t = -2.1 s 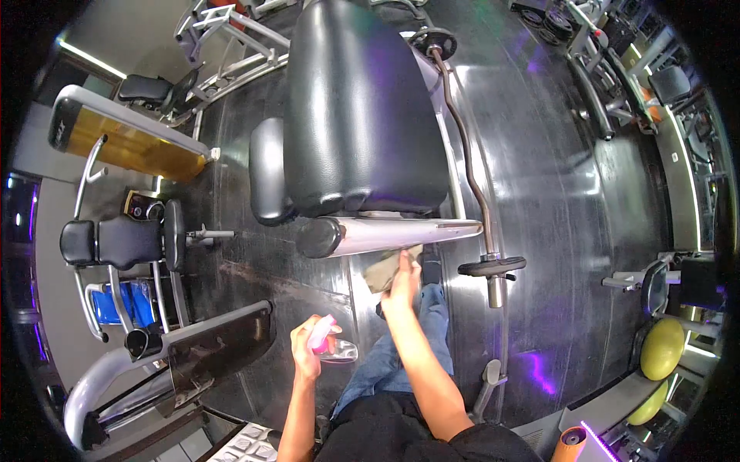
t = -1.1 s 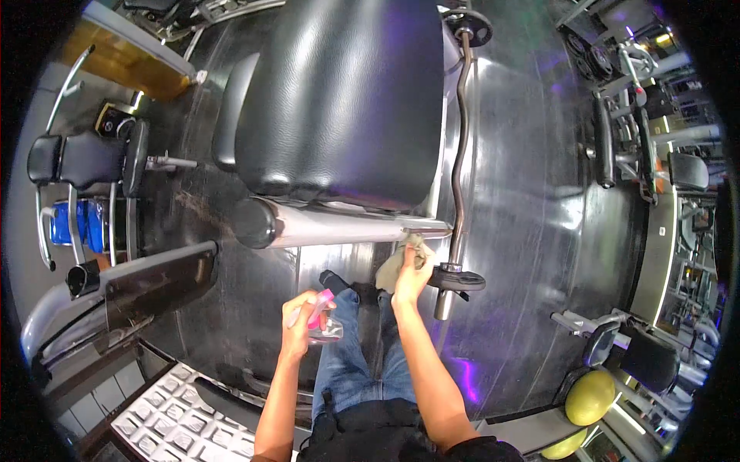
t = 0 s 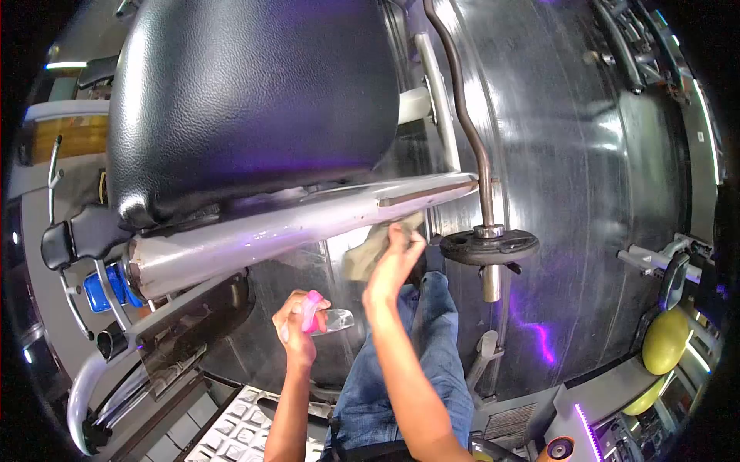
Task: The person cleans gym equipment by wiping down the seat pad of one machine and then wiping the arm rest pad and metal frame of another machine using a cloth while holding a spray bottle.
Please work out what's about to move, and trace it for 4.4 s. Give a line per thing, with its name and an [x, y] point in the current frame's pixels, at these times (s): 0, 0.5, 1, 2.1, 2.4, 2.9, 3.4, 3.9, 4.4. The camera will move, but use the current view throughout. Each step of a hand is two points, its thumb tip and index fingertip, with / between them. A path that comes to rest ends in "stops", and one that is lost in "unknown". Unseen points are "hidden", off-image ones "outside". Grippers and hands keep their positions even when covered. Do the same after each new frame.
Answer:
olive cleaning cloth: [373, 249] [389, 229] [428, 225] [383, 243] [404, 225] [416, 225] [440, 213] [390, 239] [397, 237]
clear spray bottle with pink nozzle: [324, 318] [327, 314] [357, 300] [367, 288] [371, 287] [390, 286] [396, 277] [406, 268] [387, 282]
left hand: [292, 302]/[322, 305] [297, 305]/[320, 300] [329, 287]/[352, 285] [338, 268]/[360, 274] [348, 266]/[367, 273] [376, 267]/[389, 276] [382, 258]/[395, 269] [390, 248]/[401, 260] [368, 268]/[384, 275]
right hand: [396, 222]/[401, 226] [415, 210]/[414, 209] [448, 205]/[452, 202] [407, 218]/[395, 214] [429, 205]/[417, 200] [442, 208]/[445, 208] [470, 194]/[466, 196] [417, 211]/[406, 207] [430, 214]/[421, 209]

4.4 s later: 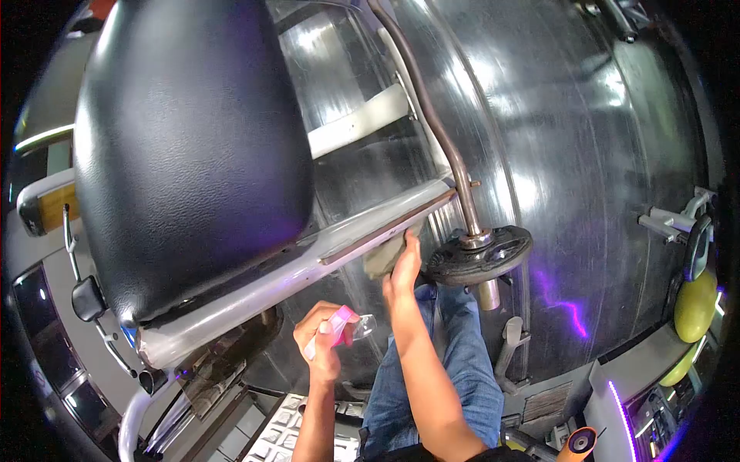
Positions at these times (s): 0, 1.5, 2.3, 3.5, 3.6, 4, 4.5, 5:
olive cleaning cloth: [384, 256] [201, 331] [366, 300] [627, 241] [626, 227] [575, 204] [368, 230] [386, 208]
clear spray bottle with pink nozzle: [349, 327] [248, 428] outside [560, 449] [564, 443] [539, 325] [474, 268] [423, 284]
left hand: [323, 321]/[352, 315] [226, 422]/[246, 409] outside/[339, 452] [559, 452]/[544, 444] [563, 446]/[546, 436] [519, 317]/[509, 313] [443, 275]/[449, 260] [392, 273]/[403, 265]
right hand: [413, 229]/[406, 223] [191, 335]/[188, 308] [323, 284]/[321, 261] [621, 209]/[585, 230] [614, 197]/[575, 212] [546, 193]/[524, 195] [360, 235]/[341, 227] [368, 209]/[359, 206]

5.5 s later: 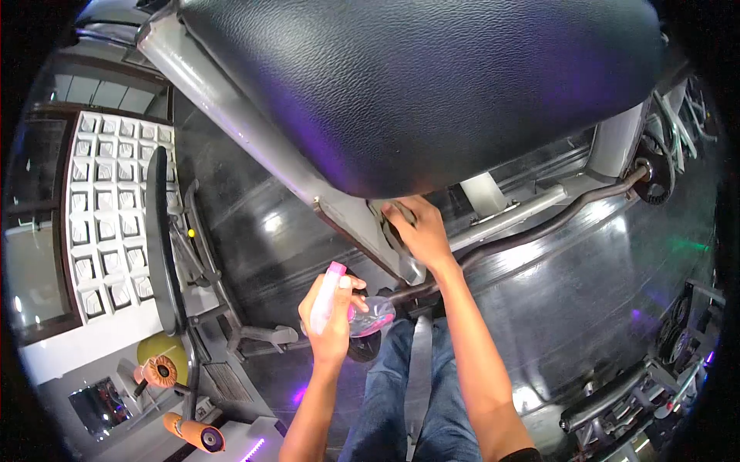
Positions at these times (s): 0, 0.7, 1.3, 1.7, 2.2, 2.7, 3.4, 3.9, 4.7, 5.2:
olive cleaning cloth: [395, 219] [394, 220] [392, 221] [404, 247] [412, 276] [411, 269] [415, 246] [416, 251] [420, 266] [421, 284]
clear spray bottle with pink nozzle: [356, 310] [362, 317] [363, 328] stops
left hand: [342, 275]/[354, 279] [340, 284]/[356, 289] [343, 302]/[357, 304] [352, 309]/[360, 305] stops
right hand: [387, 202]/[388, 193] [371, 168]/[373, 162] [382, 202]/[383, 196] [401, 237]/[405, 229] [413, 262]/[419, 261] [410, 257]/[418, 256] [401, 227]/[404, 223] [408, 238]/[417, 236] [410, 245]/[419, 241] [415, 259]/[418, 259]

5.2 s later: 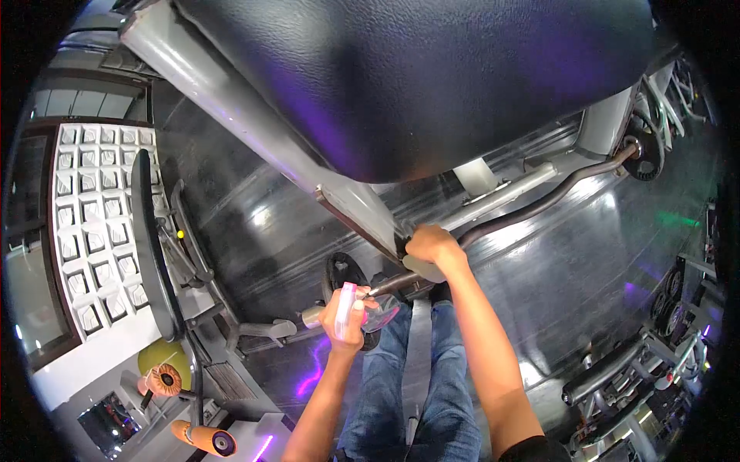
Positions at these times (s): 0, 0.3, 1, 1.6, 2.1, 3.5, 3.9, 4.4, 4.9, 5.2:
olive cleaning cloth: [421, 267] [423, 286] [432, 414] [476, 411] hidden outside outside outside outside outside
clear spray bottle with pink nozzle: [367, 313] [364, 317] [245, 393] [178, 398] [139, 180] [127, 86] [136, 79] [125, 71] [133, 72] [134, 75]
left hand: [356, 297]/[361, 290] [354, 298]/[363, 292] [227, 377]/[252, 364] [143, 354]/[169, 348] [132, 55]/[176, 64] [128, 26]/[178, 7] [139, 31]/[185, 17] [129, 32]/[178, 15] [133, 30]/[182, 18] [133, 22]/[181, 9]
right hand: [413, 242]/[416, 241] [419, 265]/[415, 252] [402, 405]/[445, 340] [439, 410]/[472, 289] unknown

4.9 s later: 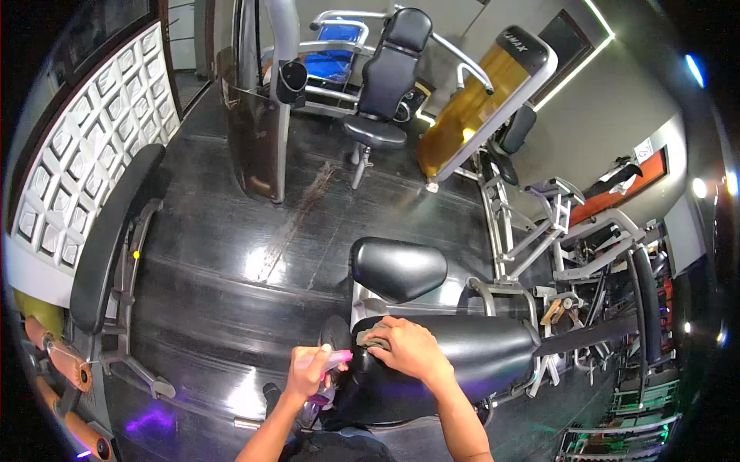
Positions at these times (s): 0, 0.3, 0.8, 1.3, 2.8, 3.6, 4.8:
olive cleaning cloth: [372, 340] [387, 356] [414, 354] [378, 332] [385, 312] [419, 330] [476, 404]
clear spray bottle with pink nozzle: [325, 380] [326, 383] [352, 403] [377, 401] [375, 400] [395, 401] [383, 402]
left hand: [327, 343]/[343, 359] [330, 340]/[346, 358] [362, 357]/[377, 369] [369, 353]/[384, 365] [359, 353]/[375, 373] [389, 356]/[399, 372] [404, 353]/[409, 369]
right hand: [371, 347]/[369, 337] [382, 361]/[386, 350] [411, 358]/[417, 338] [381, 335]/[374, 325] [382, 313]/[374, 303] [421, 335]/[417, 324] [477, 391]/[483, 380]

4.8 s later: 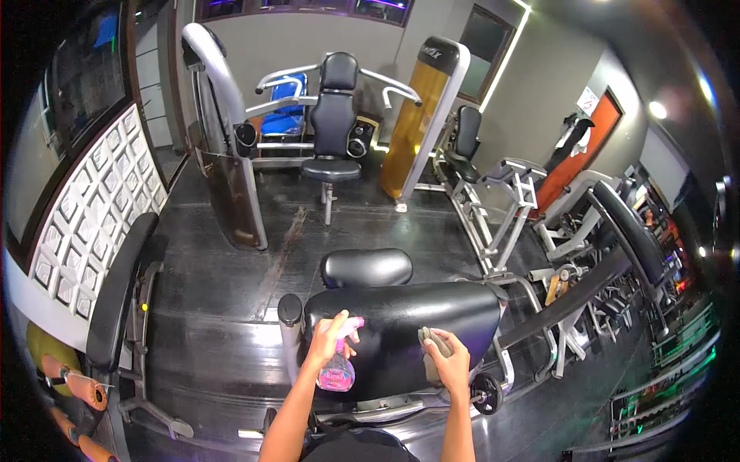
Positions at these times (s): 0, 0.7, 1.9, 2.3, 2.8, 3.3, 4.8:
olive cleaning cloth: [432, 353] [431, 383] [420, 302] [391, 296] [400, 289] [420, 286] [441, 292]
clear spray bottle with pink nozzle: [338, 360] [335, 360] [379, 353] [381, 351] [403, 344] stops
left hand: [342, 308]/[357, 329] [351, 317]/[358, 325] [365, 312]/[374, 328] [366, 312]/[376, 329] [403, 303]/[408, 320] stops
right hand: [427, 338]/[433, 329] [431, 365]/[431, 354] [421, 305]/[417, 299] [394, 298]/[388, 293] [401, 289]/[395, 286] [420, 287]/[414, 284] [440, 293]/[440, 288]

